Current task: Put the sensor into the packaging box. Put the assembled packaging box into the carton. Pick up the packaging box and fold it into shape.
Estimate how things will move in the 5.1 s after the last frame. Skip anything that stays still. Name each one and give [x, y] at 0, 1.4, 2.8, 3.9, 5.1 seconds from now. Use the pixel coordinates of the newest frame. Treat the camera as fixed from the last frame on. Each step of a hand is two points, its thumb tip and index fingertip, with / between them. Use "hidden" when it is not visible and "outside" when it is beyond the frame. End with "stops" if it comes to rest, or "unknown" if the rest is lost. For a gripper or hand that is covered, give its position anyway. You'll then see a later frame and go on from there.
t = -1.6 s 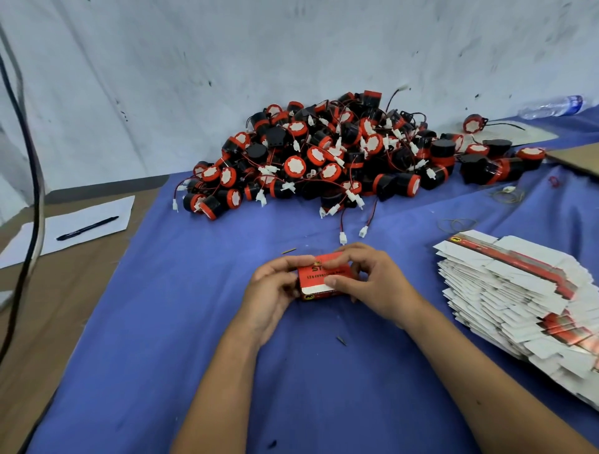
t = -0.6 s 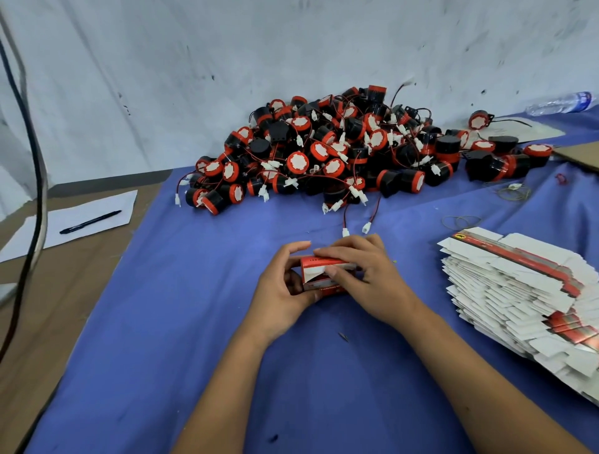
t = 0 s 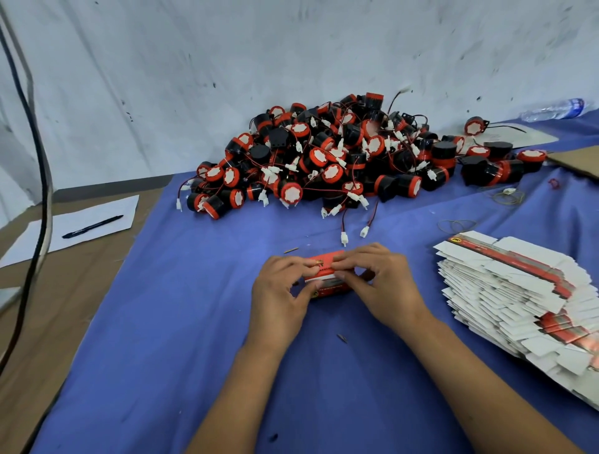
small red and white packaging box: hidden hidden [310, 249] [289, 262] [297, 261]

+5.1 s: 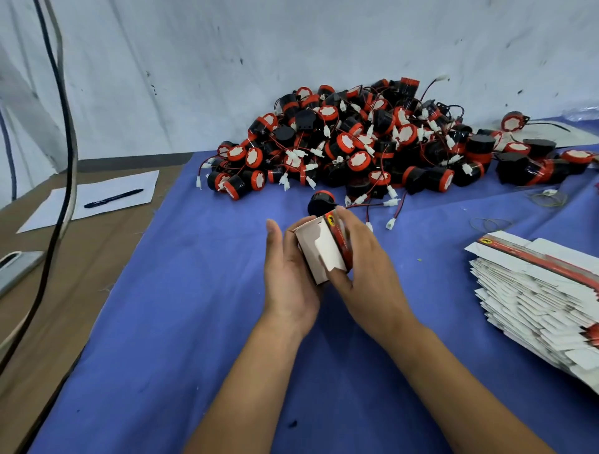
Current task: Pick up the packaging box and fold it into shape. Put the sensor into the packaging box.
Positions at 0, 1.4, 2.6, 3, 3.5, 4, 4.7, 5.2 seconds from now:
small red and white packaging box: [324, 247] [348, 253] [278, 241] [287, 247] [300, 240] [310, 245] [310, 232] [318, 244]
black and red wired sensor: [322, 203] [322, 203] [307, 212] [307, 206] [299, 253] [311, 255] [316, 255] [320, 255]
left hand: [285, 220]/[322, 223] [320, 226]/[339, 217] [250, 242]/[253, 241] [260, 235]/[269, 240] [281, 232]/[290, 241] [307, 249]/[299, 242] [304, 245]/[299, 249] [312, 250]/[304, 243]
right hand: [328, 265]/[336, 207] [339, 253]/[332, 227] [301, 220]/[307, 207] [295, 215]/[309, 176] [304, 261]/[302, 251] [339, 237]/[336, 233] [306, 235]/[301, 231] [338, 237]/[336, 243]

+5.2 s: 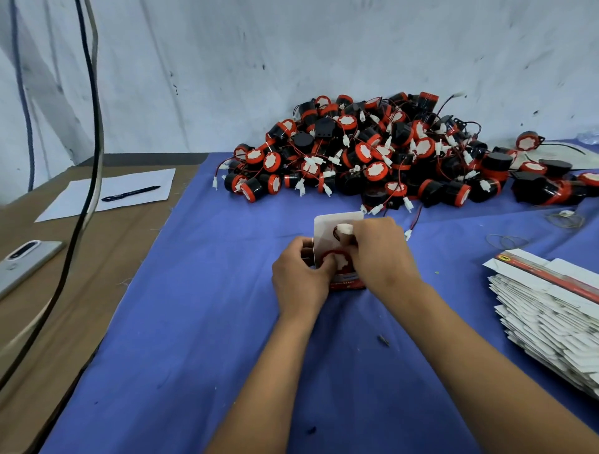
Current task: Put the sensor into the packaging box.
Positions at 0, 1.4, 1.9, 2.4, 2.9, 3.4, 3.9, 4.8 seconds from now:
small red and white packaging box: [337, 251] [343, 238] [346, 241] [347, 245] [348, 239] [348, 246] [360, 249] [357, 272]
black and red wired sensor: [339, 262] hidden hidden hidden hidden hidden [360, 258] hidden
left hand: [331, 256]/[324, 249] [331, 256]/[333, 232] [333, 251]/[335, 237] [332, 250]/[340, 238] [332, 260]/[328, 229] [325, 256]/[337, 237] [344, 245]/[337, 246] [337, 269]/[356, 257]
right hand: [358, 245]/[356, 251] [335, 230]/[342, 259] [344, 231]/[336, 259] [338, 243]/[333, 253] [343, 250]/[328, 261] [336, 252]/[330, 260] [394, 217]/[381, 224] [361, 280]/[360, 260]

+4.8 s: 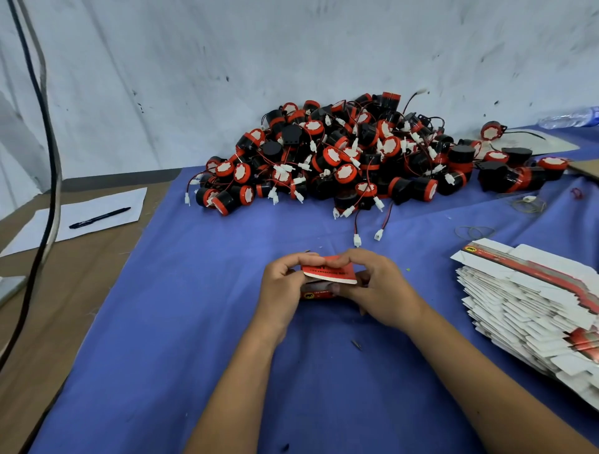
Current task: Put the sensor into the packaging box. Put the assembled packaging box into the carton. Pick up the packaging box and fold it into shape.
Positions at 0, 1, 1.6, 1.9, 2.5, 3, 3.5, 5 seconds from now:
small red and white packaging box: [328, 278] [326, 278] [325, 277] [325, 275] [324, 267] outside hidden hidden
left hand: [308, 277]/[325, 263] [324, 298]/[319, 254] [318, 284]/[313, 266] [309, 271]/[313, 267] [313, 287]/[315, 268] outside unknown
right hand: [333, 286]/[329, 266] [342, 258]/[322, 253] [344, 271]/[329, 260] [344, 270]/[335, 262] [343, 289]/[329, 265] outside unknown

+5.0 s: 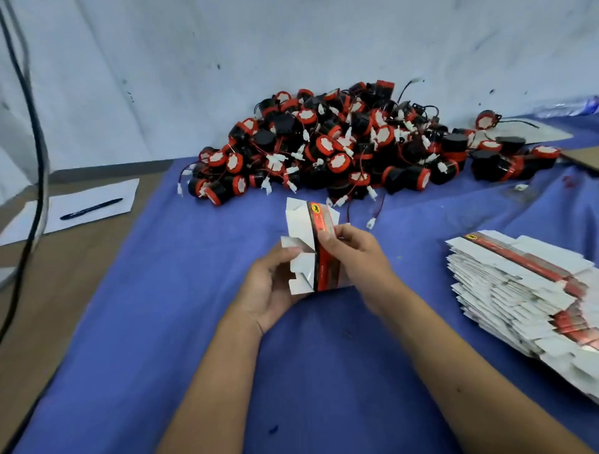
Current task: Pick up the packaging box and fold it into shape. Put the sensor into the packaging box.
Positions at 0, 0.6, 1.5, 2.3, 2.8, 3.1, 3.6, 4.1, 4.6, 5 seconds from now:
small red and white packaging box: [314, 247] [301, 255] [289, 242] [310, 257] [305, 235] [288, 247] [291, 248] [272, 248] [274, 254] [283, 266]
black and red wired sensor: hidden hidden hidden hidden hidden hidden [331, 208] [329, 252] [281, 220] [273, 240]
left hand: [305, 256]/[316, 243] [310, 245]/[325, 235] [284, 226]/[296, 220] [281, 222]/[303, 214] [298, 230]/[292, 217] [263, 242]/[261, 222] [277, 249]/[278, 241] [258, 254]/[258, 254] [265, 241]/[271, 238] [254, 242]/[273, 238]
right hand: [320, 235]/[317, 244] [306, 246]/[302, 248] [286, 267]/[293, 241] [303, 251]/[302, 242] [302, 279]/[289, 259] [334, 192]/[321, 192] [338, 214]/[326, 202] [324, 272]/[336, 228] [272, 206]/[286, 202] [262, 251]/[261, 224]

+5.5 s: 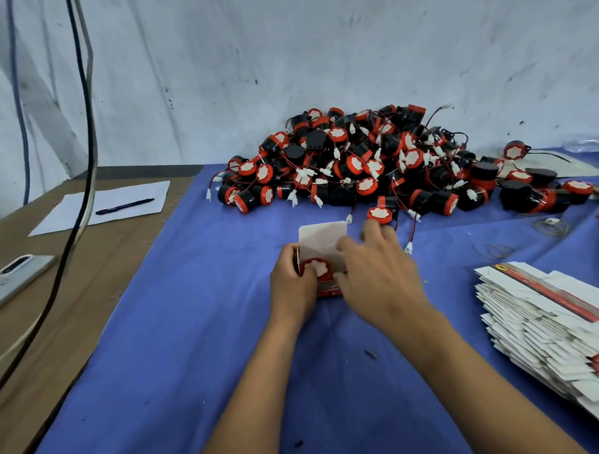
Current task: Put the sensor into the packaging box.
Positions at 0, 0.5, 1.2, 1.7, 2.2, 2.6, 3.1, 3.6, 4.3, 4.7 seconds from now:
small red and white packaging box: [322, 259] [325, 258] [330, 247] [333, 256] [333, 257] [332, 249] [333, 249] [334, 257] [345, 264] [347, 272]
black and red wired sensor: [317, 270] [325, 268] hidden hidden hidden hidden hidden hidden [346, 273] [344, 278]
left hand: [312, 269]/[314, 257] [311, 261]/[320, 261] [328, 273]/[327, 265] [334, 272]/[330, 261] [340, 267]/[330, 259] [333, 273]/[334, 260] [333, 276]/[332, 258] [336, 280]/[333, 261] [336, 296]/[328, 263] [321, 261]/[329, 257]
right hand: [345, 267]/[343, 251] [354, 245]/[344, 249] [335, 256]/[324, 257] [337, 258]/[323, 254] [345, 256]/[339, 258] [320, 243]/[332, 271] [316, 243]/[317, 254] [321, 263]/[314, 264] [374, 235]/[366, 236] [352, 264]/[350, 250]

